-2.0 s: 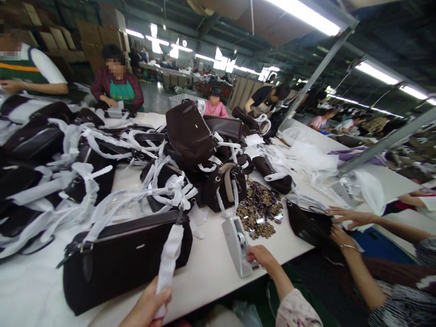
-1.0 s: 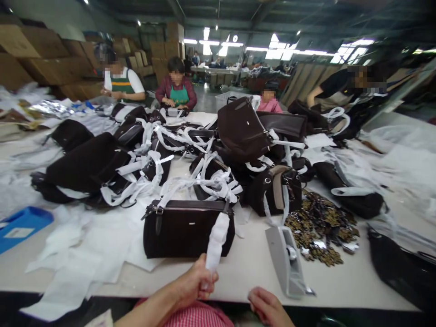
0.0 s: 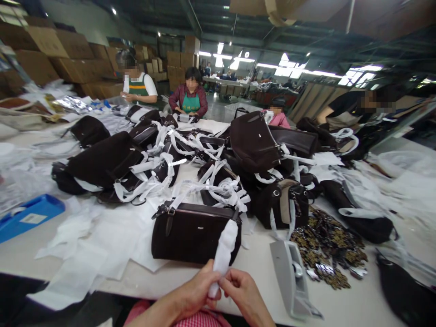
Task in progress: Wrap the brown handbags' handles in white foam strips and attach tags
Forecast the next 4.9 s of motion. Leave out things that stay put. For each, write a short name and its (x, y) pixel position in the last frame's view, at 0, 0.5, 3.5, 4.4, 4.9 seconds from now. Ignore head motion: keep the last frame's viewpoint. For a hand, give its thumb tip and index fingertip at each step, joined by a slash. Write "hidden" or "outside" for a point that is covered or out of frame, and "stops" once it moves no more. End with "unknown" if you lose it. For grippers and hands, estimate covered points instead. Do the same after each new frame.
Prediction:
dark brown handbag with foam-wrapped handles: (195, 234) (197, 235) (178, 208) (183, 209) (184, 208)
left hand: (224, 275)/(224, 271) (220, 266)/(221, 261) unknown
right hand: (219, 278)/(224, 291) (217, 273)/(227, 283) (185, 175)/(179, 165) (207, 237)/(203, 230) (206, 252)/(199, 240)

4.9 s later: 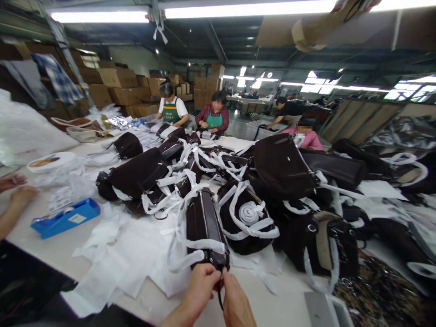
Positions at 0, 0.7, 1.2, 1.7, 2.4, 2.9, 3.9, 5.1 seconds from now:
small white foam sleeve: hidden hidden hidden hidden (271, 277) (274, 293) (251, 278) (256, 271)
left hand: (222, 273)/(219, 281) (221, 272)/(231, 270) (224, 273)/(225, 275) (227, 268)/(226, 270) (229, 265)/(228, 268) (231, 264)/(231, 267) (229, 264)/(229, 270) (225, 265)/(227, 273)
right hand: (227, 286)/(219, 269) (227, 287)/(222, 280) (222, 287)/(218, 293) (232, 294)/(227, 288) (257, 285)/(253, 295) (271, 297)/(273, 300) (246, 274)/(246, 284) (258, 270)/(258, 274)

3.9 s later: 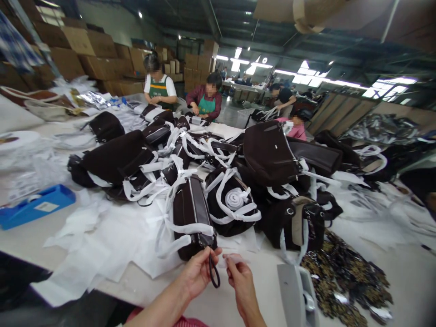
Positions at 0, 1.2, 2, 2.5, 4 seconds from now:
small white foam sleeve: (232, 259) (237, 252) (224, 270) (225, 274) (234, 287)
left hand: (212, 247)/(212, 252) (209, 248)/(210, 256) (211, 250)/(211, 255) (210, 249)/(211, 255) (219, 268)/(220, 269)
right hand: (228, 256)/(228, 264) (239, 252)/(239, 255) (212, 271)/(214, 267) (213, 270)/(213, 275) (221, 284)/(222, 293)

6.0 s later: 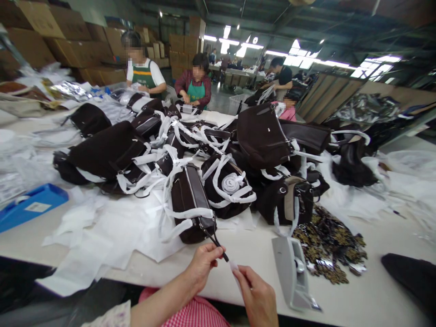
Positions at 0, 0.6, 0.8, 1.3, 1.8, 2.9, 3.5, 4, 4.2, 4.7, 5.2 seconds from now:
dark brown handbag with foam-wrapped handles: (193, 203) (192, 203) (193, 204) (193, 204) (191, 204) (188, 204) (188, 204) (187, 206) (188, 206) (189, 207) (185, 208)
small white foam sleeve: (235, 272) (235, 287) (234, 288) (232, 284) (226, 271) (214, 246) (211, 259) (202, 252) (203, 255) (209, 253) (195, 254)
left hand: (226, 250)/(223, 254) (225, 251)/(221, 255) (225, 251)/(221, 256) (223, 253)/(221, 256) (223, 253)/(219, 255) (219, 258)/(221, 257) (211, 239)/(213, 241) (211, 234)/(212, 241) (209, 237)/(213, 242) (211, 235)/(214, 237) (201, 241)/(198, 246)
right hand: (235, 271)/(232, 273) (233, 273)/(224, 272) (232, 269)/(222, 273) (228, 260)/(220, 263) (220, 258)/(217, 261) (215, 241)/(215, 245) (207, 232)/(211, 242) (212, 233)/(210, 244) (210, 232)/(212, 238) (215, 244)/(216, 250) (204, 239)/(199, 251)

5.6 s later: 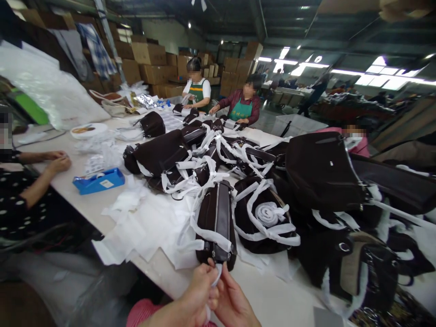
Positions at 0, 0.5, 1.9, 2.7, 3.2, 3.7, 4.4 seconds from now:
small white foam sleeve: (215, 280) (211, 269) (195, 269) (202, 265) (207, 266) (206, 274) (209, 260)
left hand: (225, 261)/(215, 270) (220, 264)/(213, 269) (196, 276)/(196, 272) (200, 265)/(202, 273) (205, 271)/(209, 279) (211, 260)/(213, 270) (211, 260)/(214, 267)
right hand: (221, 263)/(210, 266) (212, 262)/(208, 266) (203, 270)/(200, 262) (206, 271)/(201, 263) (213, 274)/(205, 265) (214, 269)/(213, 264) (222, 253)/(210, 249)

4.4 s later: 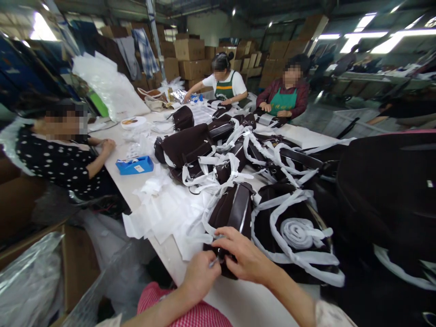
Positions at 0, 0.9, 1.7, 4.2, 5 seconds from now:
dark brown handbag with foam-wrapped handles: (231, 221) (230, 223) (225, 223) (235, 230) (229, 225)
small white foam sleeve: (214, 262) (220, 268) (204, 275) (224, 269) (223, 268)
left hand: (217, 263)/(218, 271) (223, 262)/(219, 271) (214, 268)/(217, 273) (231, 266)/(225, 274) (224, 266)/(222, 275)
right hand: (228, 260)/(215, 252) (225, 265)/(223, 276) (218, 265)/(222, 273) unknown

